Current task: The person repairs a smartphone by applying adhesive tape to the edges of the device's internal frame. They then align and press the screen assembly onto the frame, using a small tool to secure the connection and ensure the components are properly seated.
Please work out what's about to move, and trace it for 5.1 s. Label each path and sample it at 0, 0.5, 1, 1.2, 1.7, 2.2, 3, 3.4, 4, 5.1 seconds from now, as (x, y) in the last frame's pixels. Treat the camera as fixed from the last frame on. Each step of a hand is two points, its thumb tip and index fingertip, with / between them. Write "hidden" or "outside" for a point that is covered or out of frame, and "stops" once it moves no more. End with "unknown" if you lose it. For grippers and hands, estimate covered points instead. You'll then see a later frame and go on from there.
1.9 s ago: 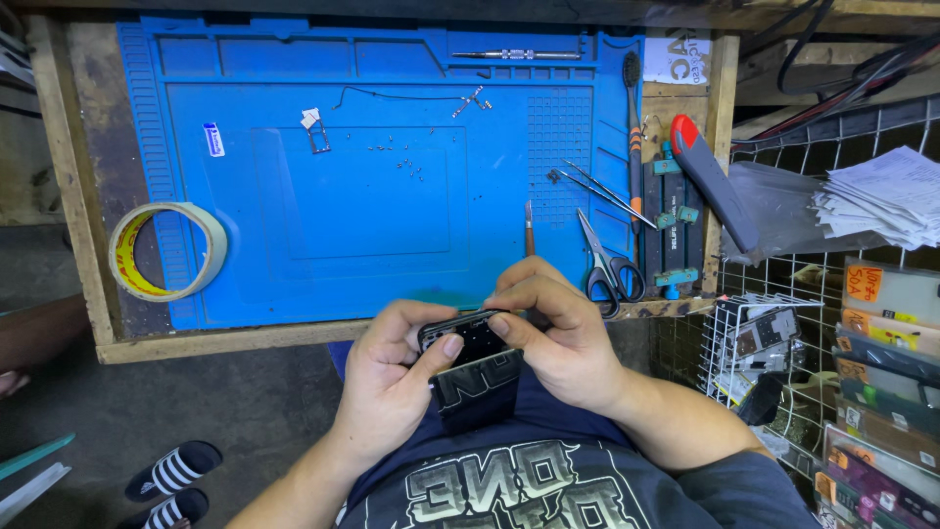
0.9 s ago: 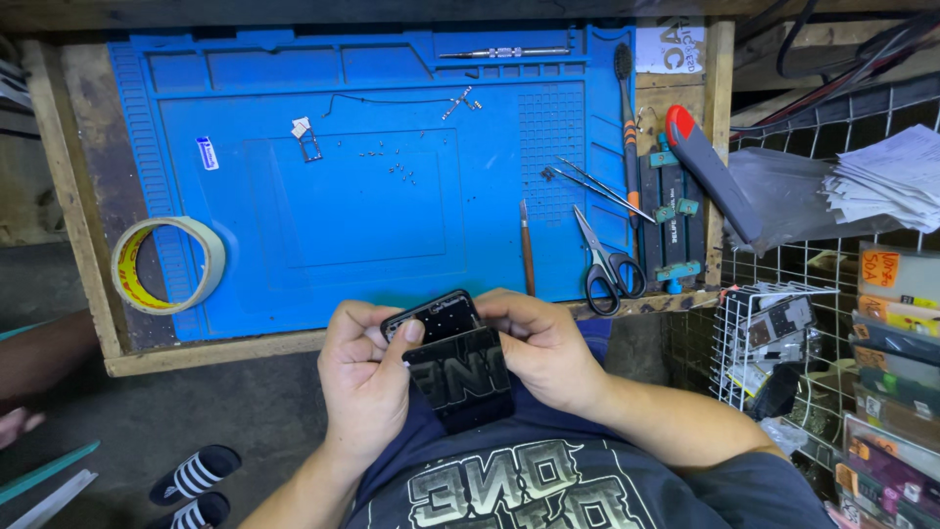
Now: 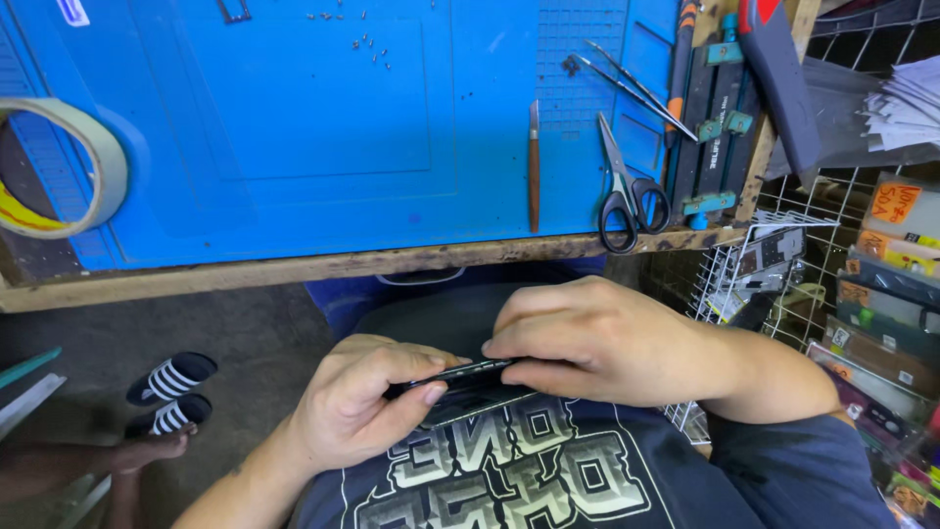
black smartphone with loose screen: (470, 381) (478, 387) (481, 387) (484, 385) (484, 384) (490, 377) stops
left hand: (444, 388)/(436, 373) (465, 394)/(454, 379) (470, 396)/(457, 376) (469, 395)/(459, 372) (468, 388)/(457, 375) (464, 388)/(456, 374) (472, 385)/(471, 371) (472, 376)/(471, 365) stops
right hand: (512, 389)/(492, 357) (512, 391)/(502, 368) (512, 393)/(506, 369) (520, 387)/(510, 359) (522, 388)/(510, 367) (539, 377)/(522, 358) (531, 371)/(498, 365) (530, 365)/(492, 360) stops

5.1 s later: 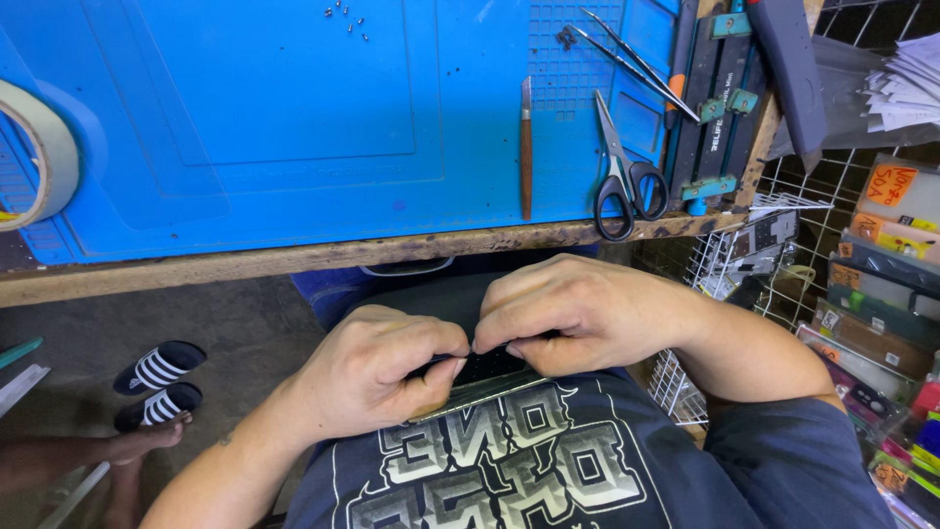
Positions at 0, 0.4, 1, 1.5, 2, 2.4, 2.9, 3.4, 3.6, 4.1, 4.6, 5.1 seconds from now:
black smartphone with loose screen: (479, 367) (477, 362) (478, 366) (470, 366) (471, 372) (503, 359) (523, 356) (535, 353) (538, 350) (535, 347) (534, 345) (524, 341)
left hand: (461, 365)/(459, 351) (452, 378)/(445, 356) (440, 376)/(431, 367) (414, 381)/(418, 362) (421, 392)/(422, 368) (480, 374)/(478, 357) (514, 366)/(479, 355) (511, 364)/(480, 353) (510, 365)/(485, 353) (511, 358)/(484, 351) (510, 366)/(506, 341) (500, 351)/(472, 347)
right hand: (518, 354)/(482, 348) (528, 355)/(510, 337) (530, 360)/(513, 344) (538, 359)/(519, 338) (534, 360)/(543, 345) (559, 358)/(541, 331) (550, 361)/(564, 342) (598, 344)/(582, 327) (589, 347)/(584, 326) (594, 335)/(577, 313) (591, 327)/(579, 305) (582, 326)/(570, 307)

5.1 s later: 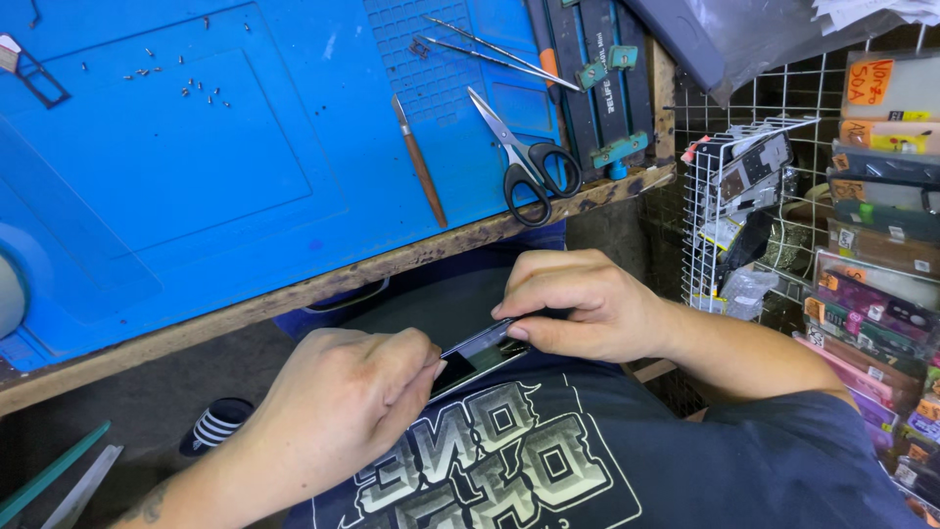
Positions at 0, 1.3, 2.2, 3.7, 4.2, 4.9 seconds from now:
black smartphone with loose screen: (460, 360) (461, 346) (438, 337) (426, 301) (426, 304) (442, 302)
left hand: (438, 374)/(407, 377) (416, 398)/(399, 380) (385, 387)/(369, 373) (354, 306)/(362, 309) (361, 316)/(367, 312) (460, 360)/(395, 255)
right hand: (518, 332)/(503, 316) (523, 312)/(509, 289) (534, 312)/(513, 284) (515, 267)/(490, 230) (507, 276)/(487, 231) (506, 285)/(489, 236)

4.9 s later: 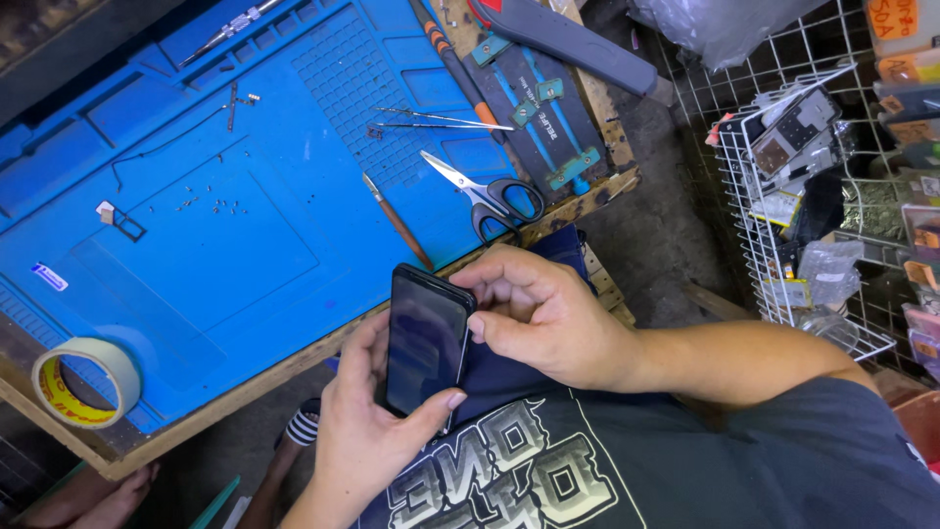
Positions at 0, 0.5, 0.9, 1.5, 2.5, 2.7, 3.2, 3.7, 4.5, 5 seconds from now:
black smartphone with loose screen: (427, 347) (428, 371) (426, 380) (430, 404) (424, 402) (423, 402) (427, 398) stops
left hand: (457, 396)/(389, 311) (443, 422)/(426, 321) (417, 417)/(433, 331) (415, 432)/(452, 349) (420, 431)/(445, 357) (427, 431)/(444, 353) (429, 424)/(451, 348) (430, 417)/(452, 346) stops
right hand: (476, 324)/(453, 285) (463, 341)/(446, 295) (458, 344)/(444, 316) (481, 351)/(476, 345) (489, 374)/(472, 358) (490, 378)/(476, 364) (501, 371)/(475, 361) (488, 379)/(459, 373) (482, 383)/(449, 383) (482, 390)/(455, 386)

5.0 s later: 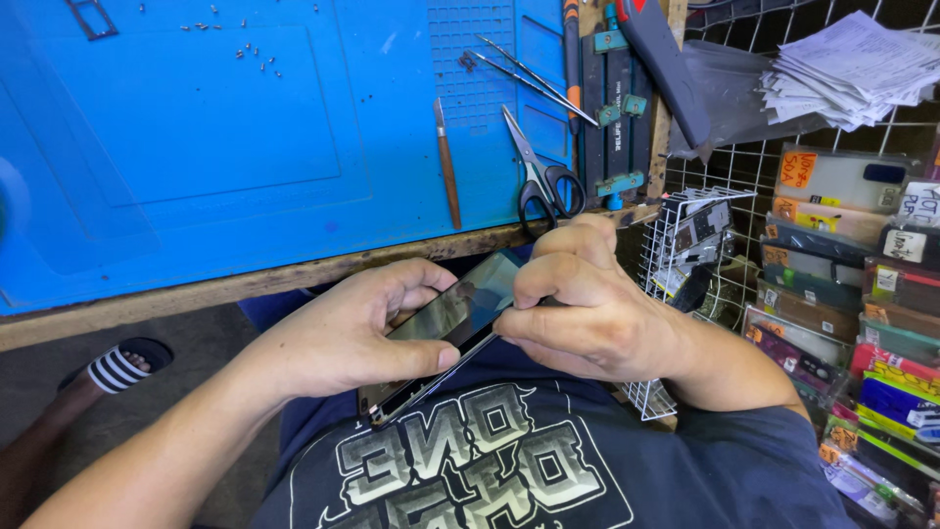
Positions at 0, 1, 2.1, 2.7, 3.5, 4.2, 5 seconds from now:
black smartphone with loose screen: (445, 332) (435, 329) (443, 311) (449, 308) (465, 289) (472, 270) (491, 249)
left hand: (454, 359)/(469, 301) (446, 348)/(466, 298) (456, 307)/(468, 266) (461, 304)/(470, 266) (471, 285)/(475, 250) (481, 271)/(481, 236) (488, 321)/(458, 190)
right hand: (517, 342)/(508, 329) (499, 343)/(482, 339) (482, 343)/(478, 325) (474, 361)/(456, 357) (458, 366)/(444, 373) (449, 366)/(440, 377) (598, 237)/(593, 224)

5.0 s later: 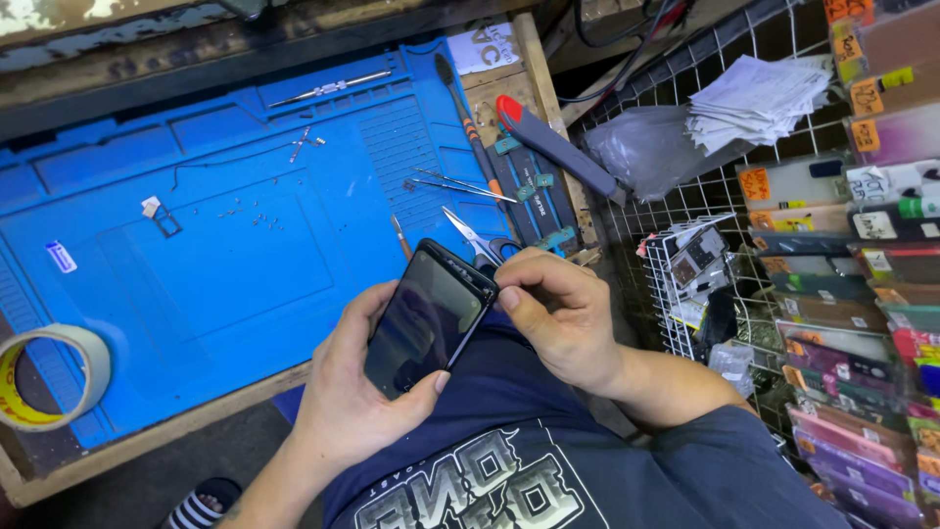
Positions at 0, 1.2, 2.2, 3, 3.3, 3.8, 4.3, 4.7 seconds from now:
black smartphone with loose screen: (429, 322) (428, 332) (397, 310) (366, 312) (358, 257) (327, 264) (242, 239) (239, 242)
left hand: (441, 378)/(396, 285) (437, 366)/(385, 297) (338, 358)/(248, 295) (325, 296)/(310, 240) (367, 290)/(290, 224) (350, 284)/(309, 207) (295, 265)/(179, 191) (295, 270)/(154, 203)
right hand: (507, 294)/(500, 286) (491, 323)/(475, 290) (499, 279)/(476, 250) (418, 336)/(393, 279) (399, 293)/(392, 237) (367, 284)/(342, 245) (297, 228)/(288, 221) (300, 229)/(292, 224)

